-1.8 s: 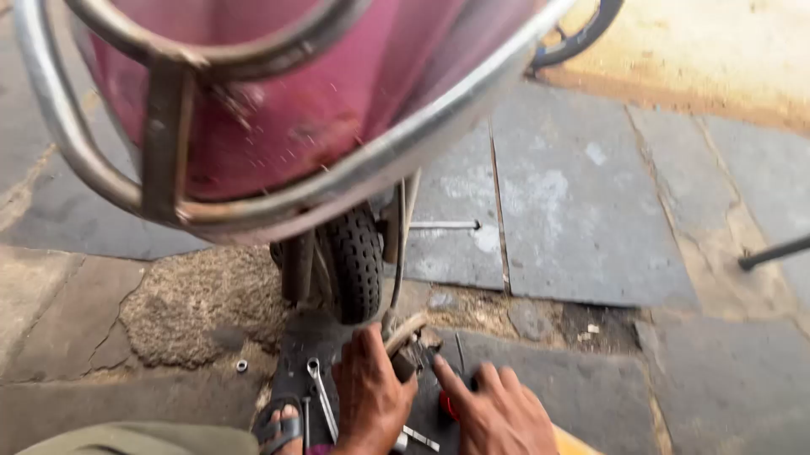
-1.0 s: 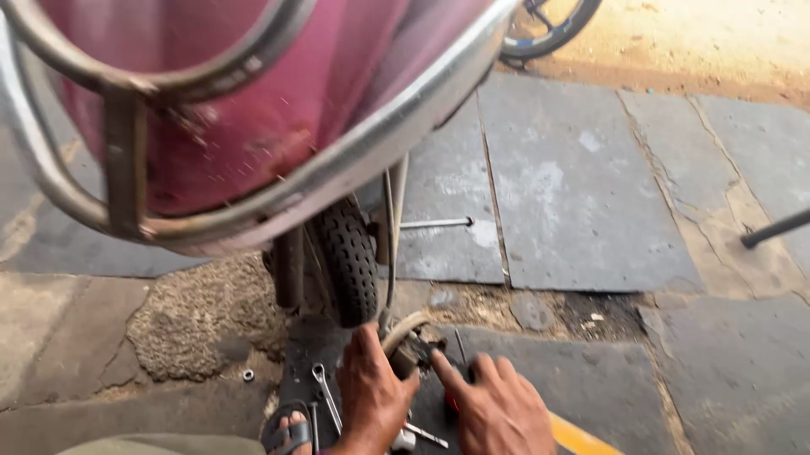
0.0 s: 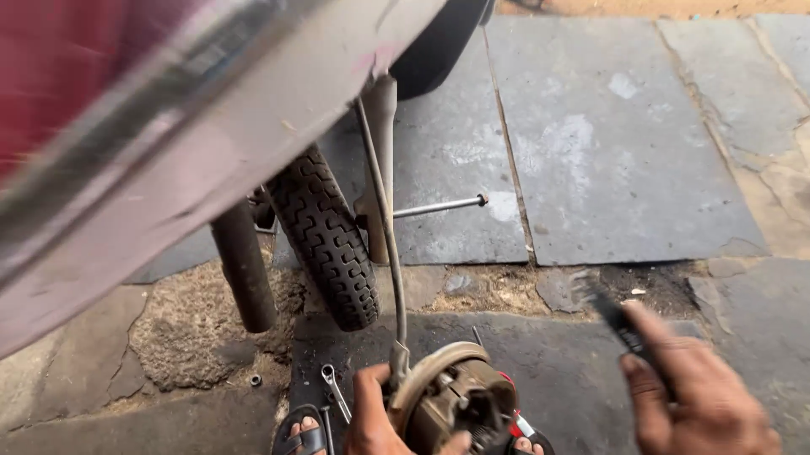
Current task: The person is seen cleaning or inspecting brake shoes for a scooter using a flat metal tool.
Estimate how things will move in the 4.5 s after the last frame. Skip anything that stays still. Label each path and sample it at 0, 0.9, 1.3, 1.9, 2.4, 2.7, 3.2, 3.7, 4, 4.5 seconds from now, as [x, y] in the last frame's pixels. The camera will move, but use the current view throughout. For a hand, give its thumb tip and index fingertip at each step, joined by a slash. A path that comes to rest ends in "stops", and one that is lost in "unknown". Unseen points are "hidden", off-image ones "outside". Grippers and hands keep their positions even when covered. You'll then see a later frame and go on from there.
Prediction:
round drum brake plate with brake shoes: [456, 404] [436, 393] [415, 401] [417, 380] stops
flat yellow and grey hacksaw blade: [629, 331] [627, 387] [512, 366] [442, 380] [424, 356] [414, 352] [429, 377] [420, 376] [419, 371] [441, 390]
left hand: [456, 427]/[404, 362] [403, 396]/[402, 340] [356, 365]/[409, 354] [365, 342]/[397, 331] [359, 339]/[376, 323] [357, 338]/[377, 323] [357, 335]/[375, 320] [356, 337]/[380, 330] [355, 340]/[380, 326] [356, 334]/[379, 319]
right hand: [629, 364]/[631, 307] [681, 354]/[662, 328] [517, 411]/[524, 359] [465, 419]/[466, 370] [446, 388]/[438, 344] [437, 387]/[428, 342] [449, 402]/[435, 355] [450, 406]/[434, 362] [452, 403]/[435, 363] [462, 413]/[442, 363]

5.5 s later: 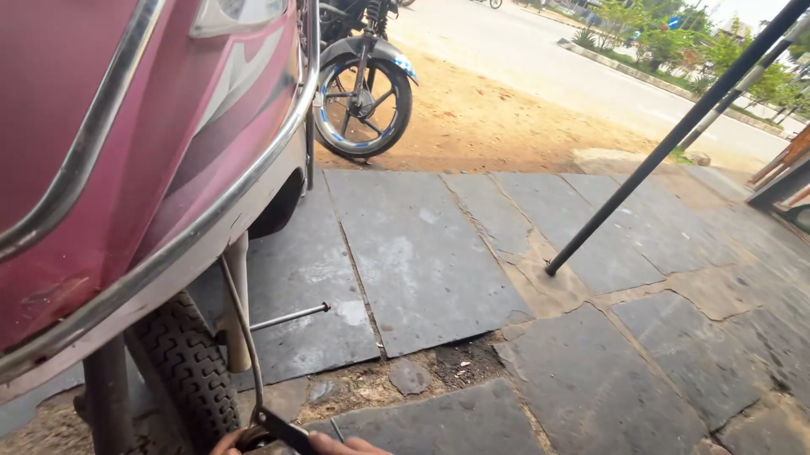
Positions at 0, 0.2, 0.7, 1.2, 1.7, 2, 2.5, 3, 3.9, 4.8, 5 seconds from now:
round drum brake plate with brake shoes: [266, 444] [275, 444] [311, 448] [317, 450] [318, 452] [315, 447] [322, 453] [320, 443] outside [326, 446] [327, 449]
flat yellow and grey hacksaw blade: [299, 440] [318, 439] [353, 447] [356, 412] [345, 426] [347, 426] [344, 427] [354, 428] outside outside [344, 434]
right hand: [362, 439]/[351, 404] [348, 440]/[341, 405] outside/[360, 415] [380, 454]/[363, 405] [370, 454]/[348, 409] outside/[350, 408] [367, 449]/[358, 403] outside/[364, 415] outside/[361, 440] outside/[368, 434] outside/[359, 421]

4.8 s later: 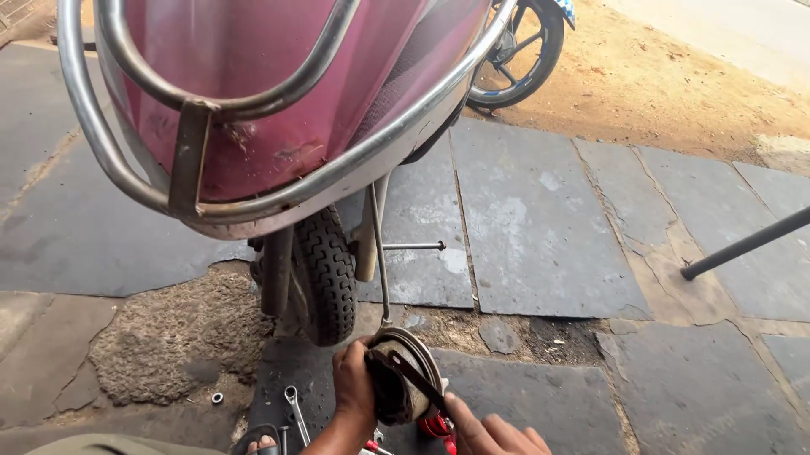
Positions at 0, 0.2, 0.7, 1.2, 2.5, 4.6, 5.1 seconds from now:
flat yellow and grey hacksaw blade: [435, 398] [423, 371] [446, 384] [429, 395] [432, 389] [390, 339] [393, 366]
right hand: [457, 422]/[446, 378] [448, 406]/[440, 364] [476, 415]/[469, 371] [446, 417]/[444, 378] [453, 416]/[448, 386] [403, 358]/[405, 345] [408, 363]/[409, 357]

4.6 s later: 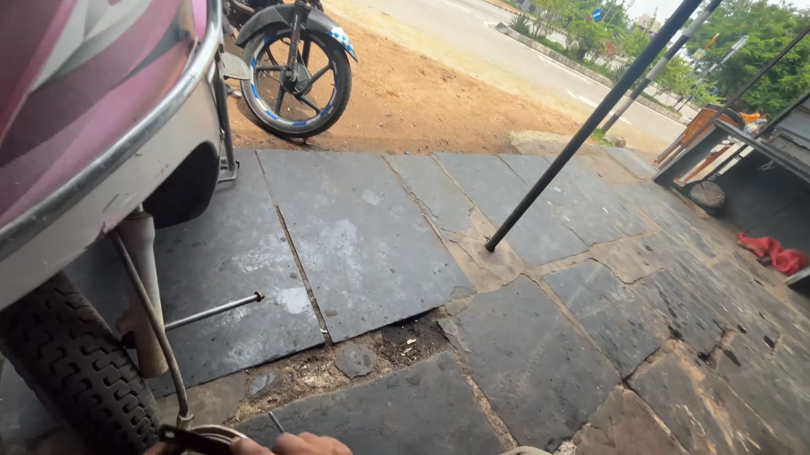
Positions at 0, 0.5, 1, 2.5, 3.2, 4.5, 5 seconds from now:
flat yellow and grey hacksaw blade: [218, 446] outside outside outside outside outside outside
right hand: outside/[242, 442] outside/[252, 454] outside outside/[277, 450] outside/[288, 448] outside outside

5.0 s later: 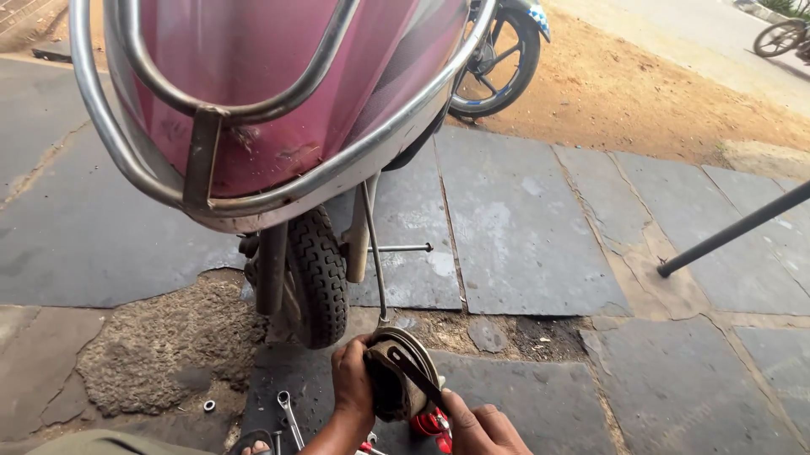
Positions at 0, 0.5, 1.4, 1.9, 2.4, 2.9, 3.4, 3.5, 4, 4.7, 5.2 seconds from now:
flat yellow and grey hacksaw blade: [433, 392] [433, 384] [428, 378] [413, 383] [421, 370] [427, 386] [414, 352] [421, 388] [413, 367] [432, 406] [423, 377]
left hand: [360, 339]/[387, 335] [363, 340]/[388, 336] [362, 344]/[388, 342] [373, 355]/[363, 349] [358, 344]/[386, 339] [359, 341]/[386, 337] [356, 347]/[384, 342] [356, 344]/[383, 339] [356, 346]/[382, 340] [354, 352]/[380, 348] [357, 348]/[384, 342]
right hand: [450, 413]/[443, 373] [448, 405]/[446, 375] [447, 399]/[441, 369] [430, 394]/[426, 369] [439, 396]/[432, 363] [446, 406]/[442, 375] [440, 404]/[429, 369] [446, 415]/[437, 380] [439, 410]/[428, 373] [450, 430]/[446, 399] [442, 419]/[437, 384]

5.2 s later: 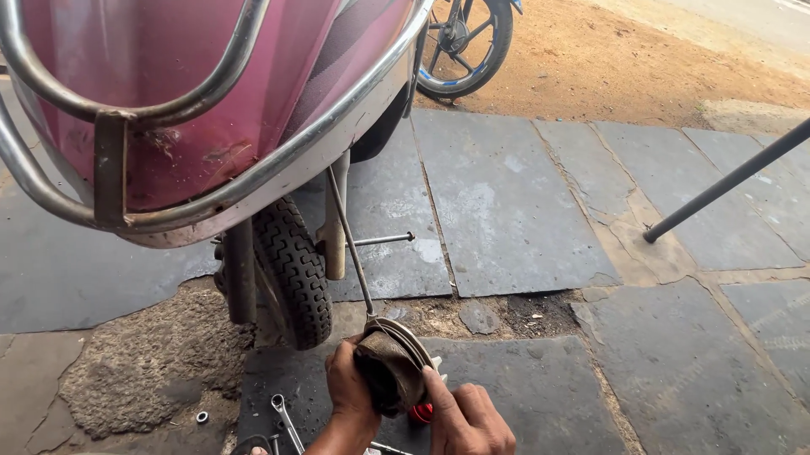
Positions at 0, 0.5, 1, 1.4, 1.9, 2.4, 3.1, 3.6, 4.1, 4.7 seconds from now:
flat yellow and grey hacksaw blade: [418, 364] [423, 391] [418, 396] [413, 369] [417, 388] [430, 361] [416, 346] [426, 360] [405, 343] [412, 352]
right hand: [441, 404]/[432, 370] [441, 407]/[431, 377] [444, 415]/[430, 386] [437, 415]/[422, 379] [440, 412]/[426, 376] [458, 395]/[442, 354] [440, 372]/[424, 337] [441, 380]/[428, 343] [436, 380]/[424, 344] [440, 383]/[429, 350]

